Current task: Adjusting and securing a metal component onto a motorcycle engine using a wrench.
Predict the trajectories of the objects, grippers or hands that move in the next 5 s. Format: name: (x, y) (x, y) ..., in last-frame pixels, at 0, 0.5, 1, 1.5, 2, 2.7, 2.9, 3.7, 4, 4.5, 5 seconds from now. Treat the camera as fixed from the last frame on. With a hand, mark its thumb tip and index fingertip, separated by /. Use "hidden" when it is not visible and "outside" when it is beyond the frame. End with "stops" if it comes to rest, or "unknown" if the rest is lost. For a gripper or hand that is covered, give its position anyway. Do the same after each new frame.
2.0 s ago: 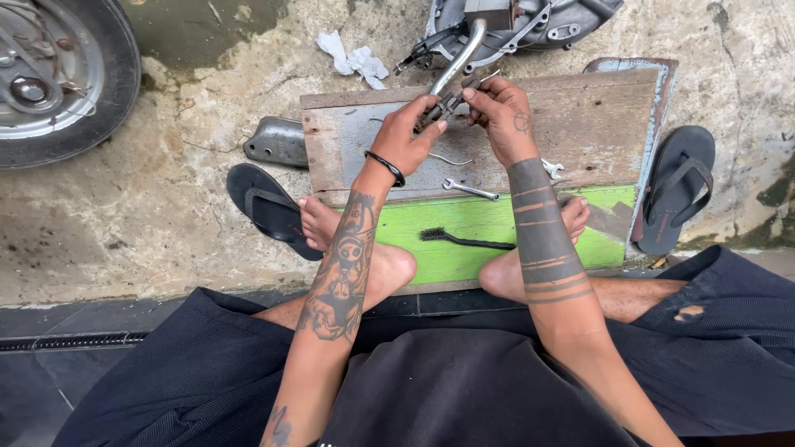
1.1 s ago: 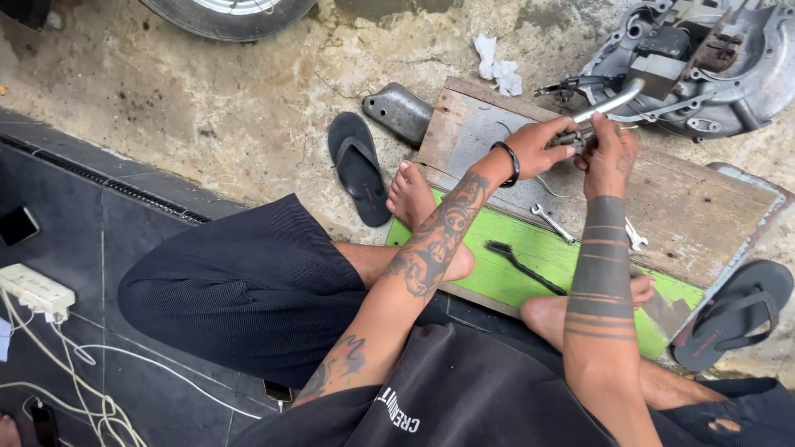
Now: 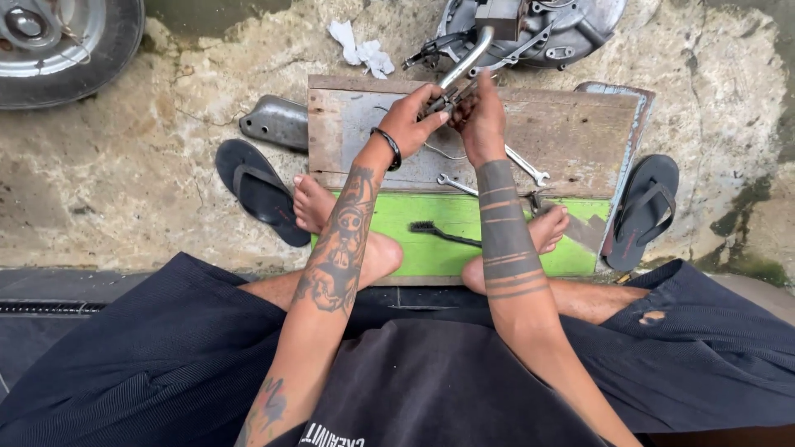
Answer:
right hand: (491, 72)/(470, 88) (490, 88)/(468, 86) (475, 85)/(469, 86) (493, 79)/(493, 77) (489, 76)/(488, 74) (486, 79)/(481, 78) (478, 81)/(476, 91) (492, 72)/(461, 76) (485, 73)/(466, 85) (479, 78)/(468, 86) (484, 56)/(460, 76)

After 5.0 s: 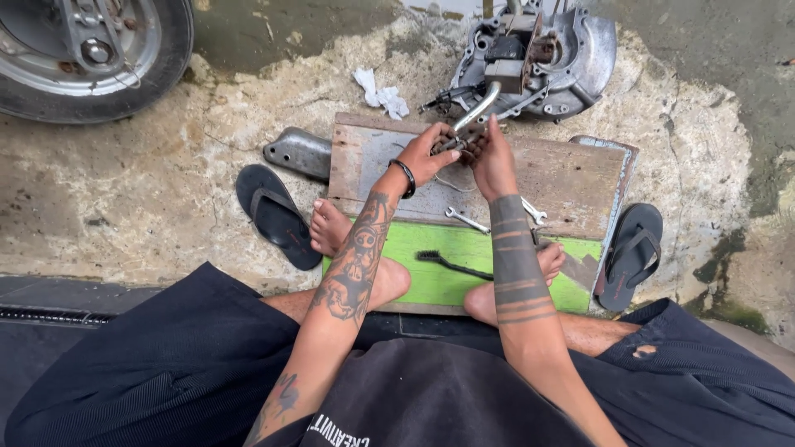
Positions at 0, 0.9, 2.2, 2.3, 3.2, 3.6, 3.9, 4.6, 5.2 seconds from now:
rusty metal rod assembly with bracket: (448, 144) (445, 144) (434, 154) (432, 154) (433, 160) (437, 157) stops
thin white wire: (447, 183) (446, 183) (451, 189) (450, 185) (439, 173) (445, 176) (448, 170) (444, 171) (449, 162)
left hand: (456, 153)/(453, 136) (454, 152)/(451, 134) (445, 174)/(431, 142) (438, 170)/(425, 141) (438, 185)/(432, 183) (433, 200)/(432, 192) (445, 178)/(437, 174) (422, 205)/(420, 200) (422, 199)/(425, 189)
right hand: (496, 103)/(473, 118) (478, 122)/(477, 136) (486, 118)/(481, 127) (489, 116)/(485, 127) (497, 108)/(485, 121) (488, 115)/(482, 128) (511, 99)/(502, 110) (490, 113)/(490, 124) (496, 100)/(494, 114)

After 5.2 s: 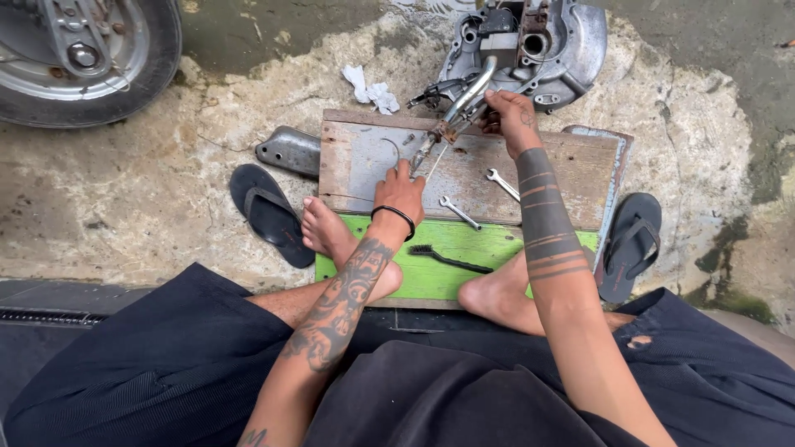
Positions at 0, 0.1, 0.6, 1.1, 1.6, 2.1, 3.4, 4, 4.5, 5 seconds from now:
rusty metal rod assembly with bracket: (427, 147) (428, 146) (416, 151) (410, 157) (401, 170) (401, 170) (415, 158) (425, 160) stops
thin white wire: (441, 155) (448, 149) (691, 72) (563, 161) (446, 242) (433, 265) (390, 241) (398, 242) stops
left hand: (415, 193)/(418, 183) (424, 190)/(420, 178) (392, 194)/(402, 178) (395, 207)/(395, 188) (445, 232)/(450, 237) (437, 220)/(437, 229) (412, 161)/(418, 157) (421, 161)/(425, 157) stops
right hand: (486, 89)/(485, 104) (508, 76)/(499, 89) (739, 51)/(717, 43) (460, 197)/(459, 213) (441, 247)/(437, 253) (537, 241)/(550, 232) (486, 211)/(490, 205) (474, 212)/(479, 207) stops

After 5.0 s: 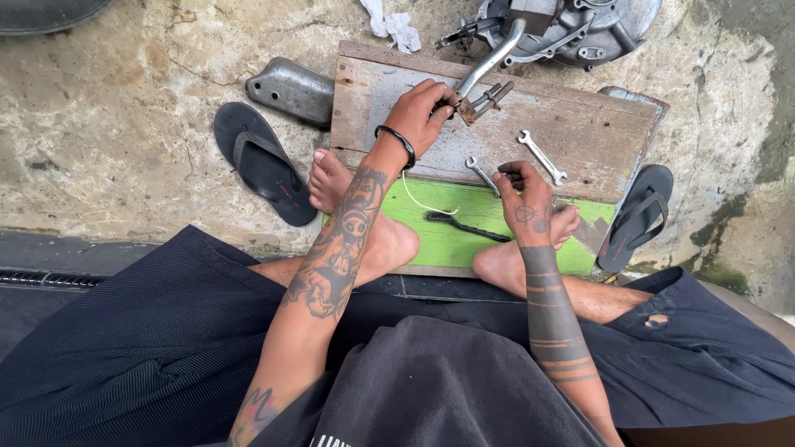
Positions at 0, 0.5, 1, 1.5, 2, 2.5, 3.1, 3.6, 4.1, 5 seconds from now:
rusty metal rod assembly with bracket: (457, 109) (453, 111) (452, 122) (457, 126) (456, 125) (450, 130) stops
thin white wire: (414, 200) (413, 199) (433, 206) (440, 200) (439, 193) (438, 180) (423, 191) (430, 198) (440, 207) (423, 209)
left hand: (446, 111)/(451, 104) (448, 119)/(452, 111) (458, 124)/(458, 121) (467, 126)/(465, 121) (465, 125)/(462, 121) (430, 122)/(431, 116) (438, 117)/(445, 109) (452, 121)/(456, 115) (436, 130)/(440, 123) (439, 130)/(443, 124)
right hand: (497, 177)/(502, 171) (457, 97)/(490, 90) (487, 96)/(498, 91) (488, 95)/(500, 90) (489, 97)/(501, 92) (500, 35)/(507, 6) (674, 234)/(674, 219) unknown

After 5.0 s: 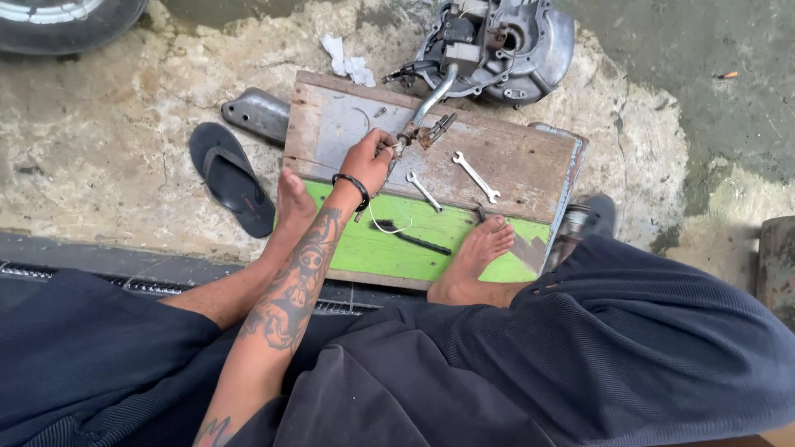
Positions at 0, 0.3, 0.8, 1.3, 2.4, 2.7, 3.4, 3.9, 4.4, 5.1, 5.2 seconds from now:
thin white wire: (374, 221) (369, 219) hidden hidden hidden hidden hidden (379, 209) stops
metal shaft tool with dark red grip: (571, 230) (669, 229) (553, 99) (379, 76) (405, 148) (411, 160) (516, 161) (514, 169) (521, 168) (516, 170) (515, 175)
left hand: (389, 149)/(393, 145) (389, 147)/(395, 144) (420, 149)/(417, 128) (364, 86)/(391, 99) (389, 105)/(396, 100) (407, 126)/(415, 110) (374, 116)/(383, 124) (388, 154)/(395, 150) (387, 148)/(395, 143) stops
right hand: (562, 334)/(572, 324) (631, 259)/(636, 253) (602, 124)/(618, 106) (424, 116)/(408, 123) (375, 195)/(412, 174) (361, 195)/(398, 174) (508, 205)/(516, 181) (518, 207)/(523, 180) (512, 201)/(532, 177) (502, 193)/(516, 181) (502, 196)/(518, 184)

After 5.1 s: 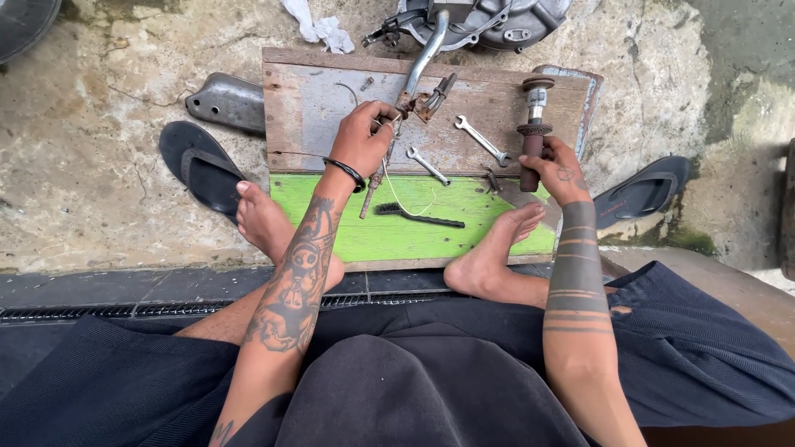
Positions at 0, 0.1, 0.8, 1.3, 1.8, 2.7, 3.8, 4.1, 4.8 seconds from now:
rusty metal rod assembly with bracket: (396, 132) (396, 132) (396, 132) (396, 132) (396, 132) (411, 112) stops
thin white wire: (397, 199) (396, 198) (399, 200) (401, 198) (401, 199) (389, 201) stops
metal shaft tool with dark red grip: (534, 130) (533, 136) (564, 125) (598, 109) (579, 49) (566, 39) stops
left hand: (388, 127)/(396, 118) (387, 127)/(396, 118) (386, 126)/(395, 118) (387, 129)/(394, 119) (386, 133)/(392, 123) (390, 116)/(397, 113) (401, 120)/(404, 118) (403, 119)/(406, 116) (400, 126)/(402, 94)
right hand: (520, 158)/(534, 142) (521, 161)/(536, 145) (541, 154)/(577, 134) (589, 140)/(609, 119) (593, 48)/(608, 48) (440, 120)/(454, 93) (433, 141)/(444, 120) (435, 140)/(445, 120) (412, 153)/(418, 132)

